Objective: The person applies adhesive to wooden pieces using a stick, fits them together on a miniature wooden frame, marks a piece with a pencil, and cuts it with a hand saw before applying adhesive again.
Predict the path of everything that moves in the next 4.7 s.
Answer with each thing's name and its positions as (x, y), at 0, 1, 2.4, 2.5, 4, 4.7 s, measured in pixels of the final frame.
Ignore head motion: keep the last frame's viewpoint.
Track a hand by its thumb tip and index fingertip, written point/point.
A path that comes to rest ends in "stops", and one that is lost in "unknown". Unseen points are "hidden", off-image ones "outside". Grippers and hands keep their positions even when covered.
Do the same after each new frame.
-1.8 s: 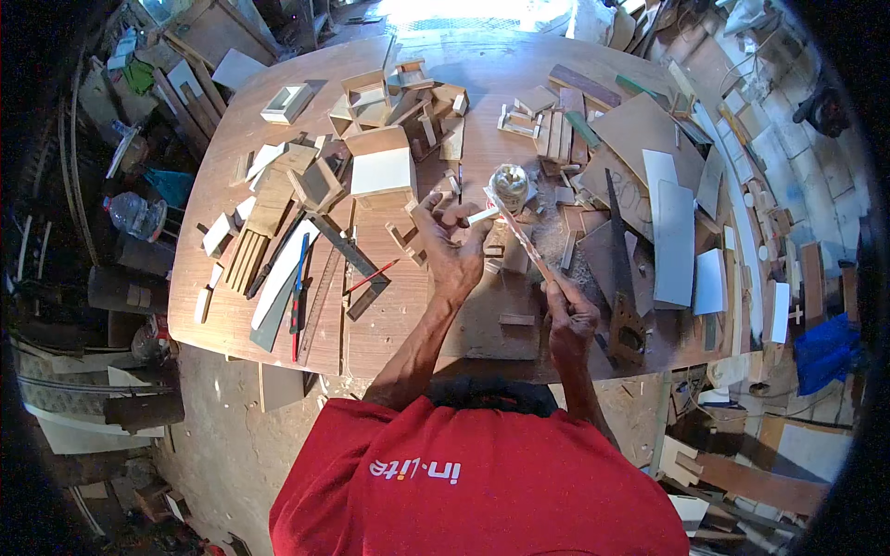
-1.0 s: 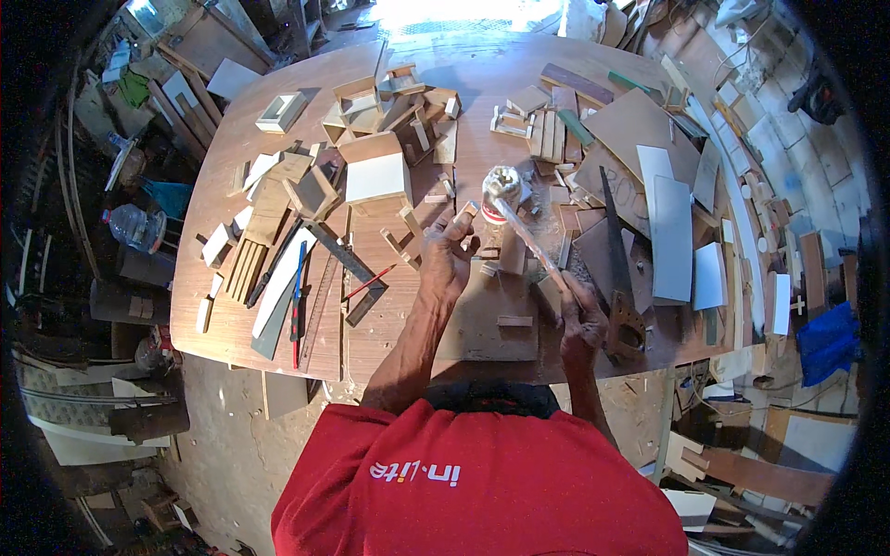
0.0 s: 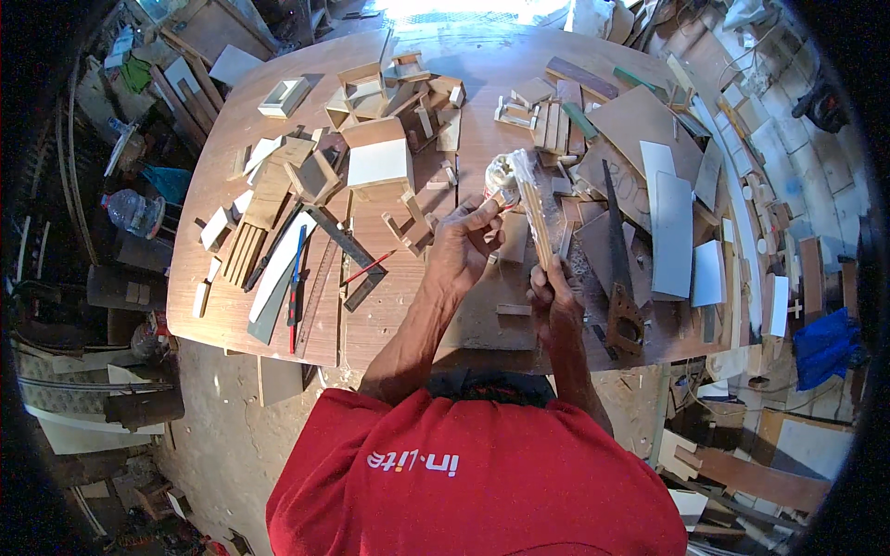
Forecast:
wooden glue stick: (534, 214) (552, 223) (545, 174) (546, 173) (520, 158) (520, 158)
short white-faced wooden strip: (491, 204) (470, 198) (474, 224) (472, 223) (395, 218) (399, 215)
left hand: (487, 206)/(489, 195) (466, 201)/(464, 185) (479, 229)/(453, 204) (477, 230)/(449, 204) (397, 232)/(377, 213) (398, 230)/(390, 216)
right hand: (555, 259)/(540, 256) (584, 276)/(584, 262) (591, 196)/(591, 185) (588, 191)/(588, 181) (416, 210)/(406, 202) (411, 211)/(403, 204)

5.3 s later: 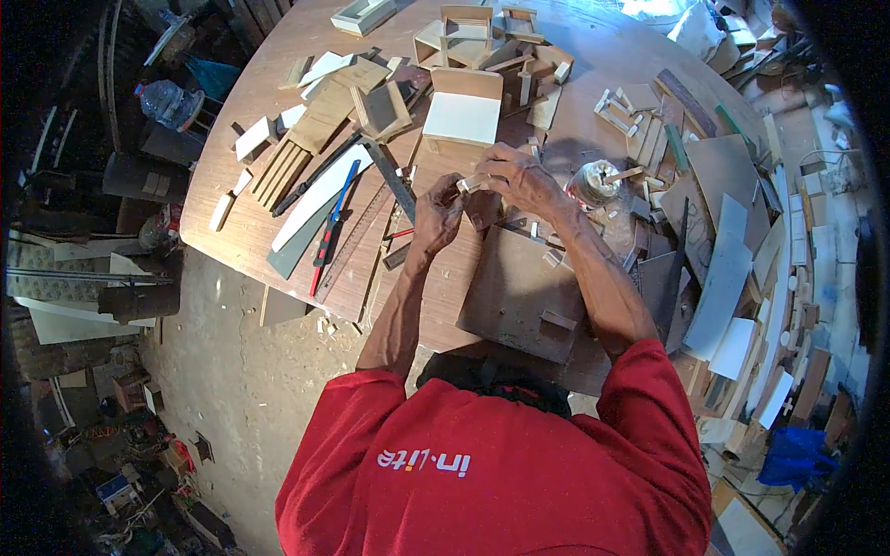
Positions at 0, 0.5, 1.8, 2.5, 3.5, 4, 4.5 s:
left hand: (465, 195)/(465, 180) (462, 179)/(467, 186) (471, 185)/(468, 178) (485, 187)/(483, 173) (467, 190)/(458, 175) stops
right hand: (491, 182)/(482, 173) (490, 181)/(481, 172) (488, 183)/(481, 172) (501, 180)/(492, 161) (500, 187)/(492, 168) (494, 166)/(497, 167) (501, 177)/(500, 170)

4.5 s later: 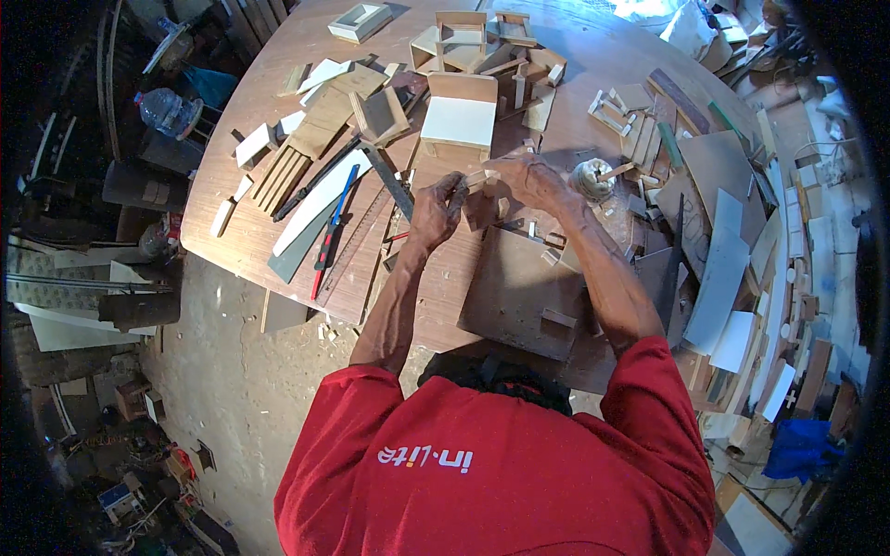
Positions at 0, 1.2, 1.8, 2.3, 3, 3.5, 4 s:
short white-faced wooden strip: (476, 178) (484, 176) (475, 179) (462, 184) (458, 191) (454, 205) (466, 200)
left hand: (463, 189)/(458, 177) (462, 183)/(467, 181) (466, 192)/(469, 185) (464, 204)/(465, 195) (448, 227)/(436, 193) (438, 205)/(432, 169) (447, 201)/(453, 185)
right hand: (499, 178)/(498, 171) (495, 172)/(498, 166) (501, 167)/(501, 166) (505, 215)/(509, 182) (494, 218)/(501, 198) (497, 218)/(503, 194) (477, 221)/(486, 202)

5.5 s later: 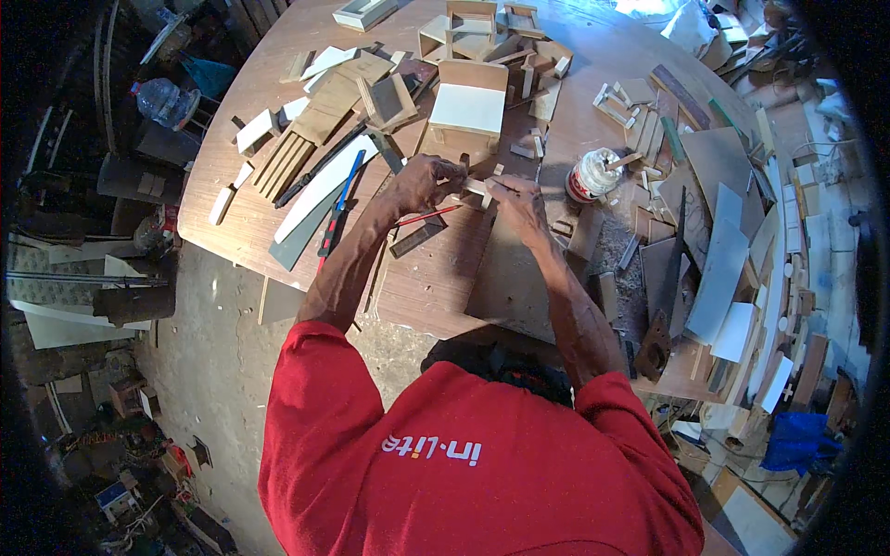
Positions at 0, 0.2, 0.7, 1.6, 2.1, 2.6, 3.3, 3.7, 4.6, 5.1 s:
short white-faced wooden strip: (476, 186) (477, 186) (478, 186) (465, 183) (459, 188) (483, 204) (510, 223) (511, 219) (529, 224) (529, 224)
miniature wooden frame with legs: (477, 188) (478, 188) (479, 187) (470, 185) (470, 193) (496, 221) (519, 242) (518, 241) (528, 246) (528, 246)
short white-faced wooden strip: hidden hidden hidden hidden hidden hidden hidden hidden (536, 299) (525, 266)
left hand: (460, 189)/(463, 178) (459, 189)/(463, 178) (459, 189)/(464, 177) (459, 193)/(433, 156) (452, 192)/(435, 151) (491, 212)/(491, 164) (454, 245)/(449, 226) (506, 273)/(499, 250) (528, 302)/(525, 289) (528, 280)/(532, 278)
right hand: (488, 189)/(489, 183) (492, 189)/(491, 183) (485, 198)/(491, 183) (514, 206)/(518, 182) (523, 222)/(530, 186) (503, 254)/(534, 197) (538, 281)/(566, 252) (564, 248)/(569, 230) (548, 308)/(551, 284) (546, 277)/(552, 267)

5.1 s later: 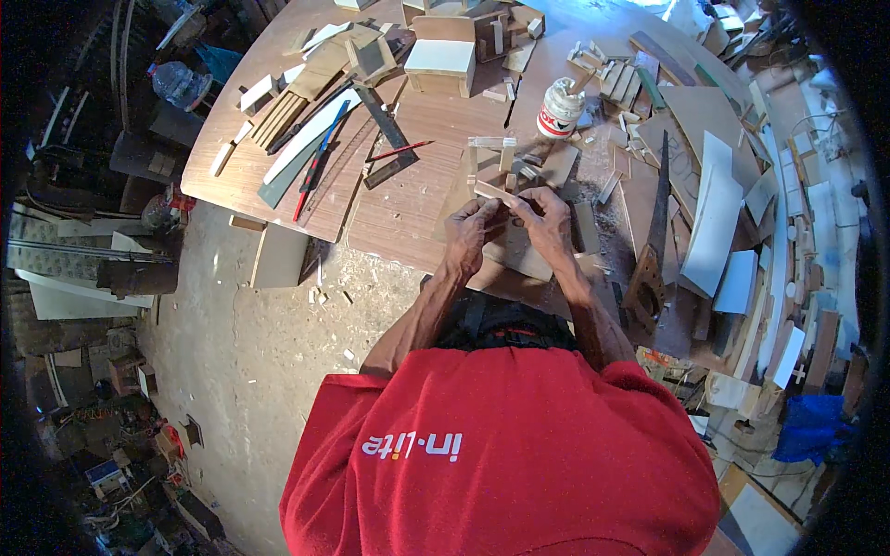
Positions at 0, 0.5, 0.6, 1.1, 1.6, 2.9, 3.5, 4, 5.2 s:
short white-faced wooden strip: (494, 192) (491, 192) (490, 191) (492, 191) (501, 198) (542, 203) (536, 201) (534, 195) (474, 153)
left hand: (495, 202)/(501, 204) (491, 196)/(497, 200) (490, 195)/(497, 199) (492, 195)/(498, 198) (499, 199)/(504, 205) (519, 206)/(514, 185) (528, 203)/(520, 177) (542, 203)/(516, 164) (478, 164)/(480, 125)
right hand: (516, 203)/(524, 197) (522, 204)/(528, 184) (521, 205)/(526, 176) (517, 203)/(522, 173) (524, 210)/(530, 182) (550, 225)/(547, 215) (542, 226)/(551, 209) (539, 224)/(529, 213) (572, 178)/(576, 199)

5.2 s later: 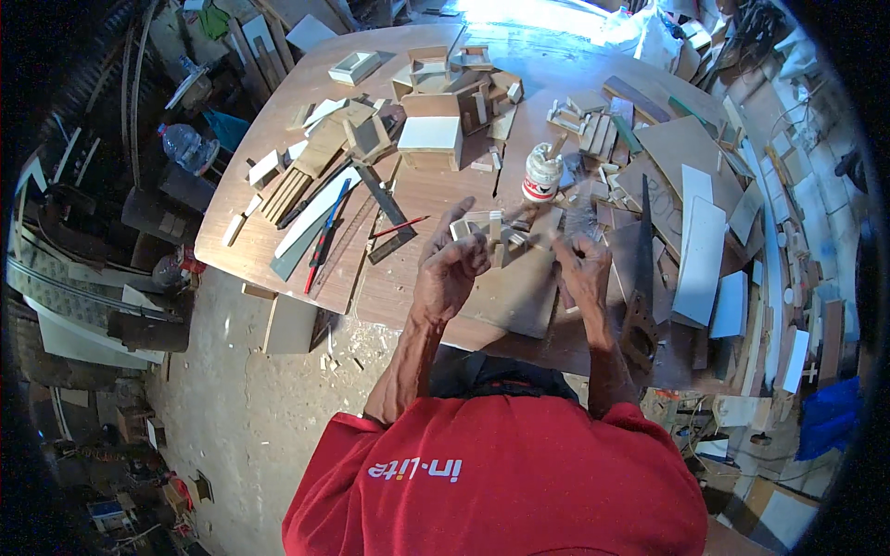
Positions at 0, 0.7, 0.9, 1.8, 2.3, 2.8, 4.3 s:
short white-faced wooden strip: (462, 232) (337, 254) (330, 253) (346, 240) (463, 243) (492, 265) (480, 261)
red pencil: (399, 227) (399, 239) (397, 237) (428, 231) (512, 253) (551, 276) (534, 257)
left hand: (465, 242)/(465, 204) (340, 269)/(356, 232) (335, 271)/(351, 231) (335, 225)/(357, 209) (451, 245)/(460, 233) (482, 265)/(497, 252) (478, 265)/(484, 264)
right hand: (554, 241)/(560, 260) (408, 230)/(406, 222) (402, 232)/(401, 224) (418, 247)/(421, 245) (485, 260)/(488, 266) (534, 274)/(525, 271) (518, 262)/(518, 255)

